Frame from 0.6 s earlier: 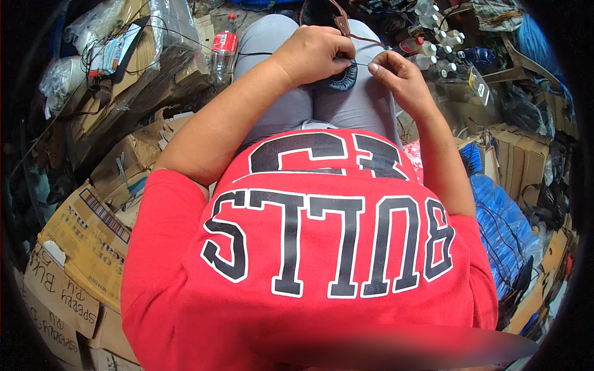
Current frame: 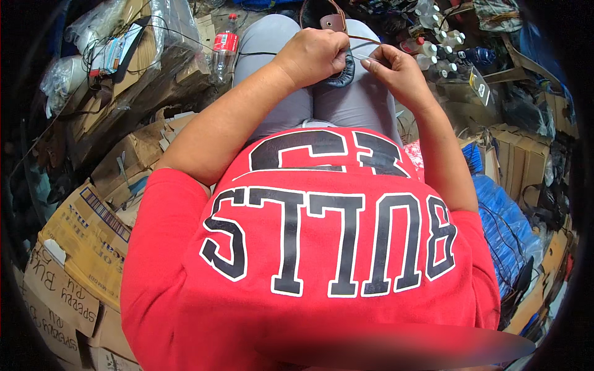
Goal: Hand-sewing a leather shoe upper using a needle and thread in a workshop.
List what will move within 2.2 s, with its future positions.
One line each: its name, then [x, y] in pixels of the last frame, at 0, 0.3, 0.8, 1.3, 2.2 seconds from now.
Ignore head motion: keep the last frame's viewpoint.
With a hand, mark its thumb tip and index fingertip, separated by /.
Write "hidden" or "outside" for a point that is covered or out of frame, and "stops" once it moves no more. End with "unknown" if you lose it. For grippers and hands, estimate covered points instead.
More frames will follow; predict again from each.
left hand: [341, 54]/[341, 49] [341, 49]/[338, 43] [336, 33]/[336, 28] [339, 54]/[339, 46] [347, 56]/[347, 49]
right hand: [364, 61]/[370, 63] [367, 63]/[373, 67] [373, 68]/[377, 71] [376, 70]/[383, 74] [372, 60]/[364, 52]

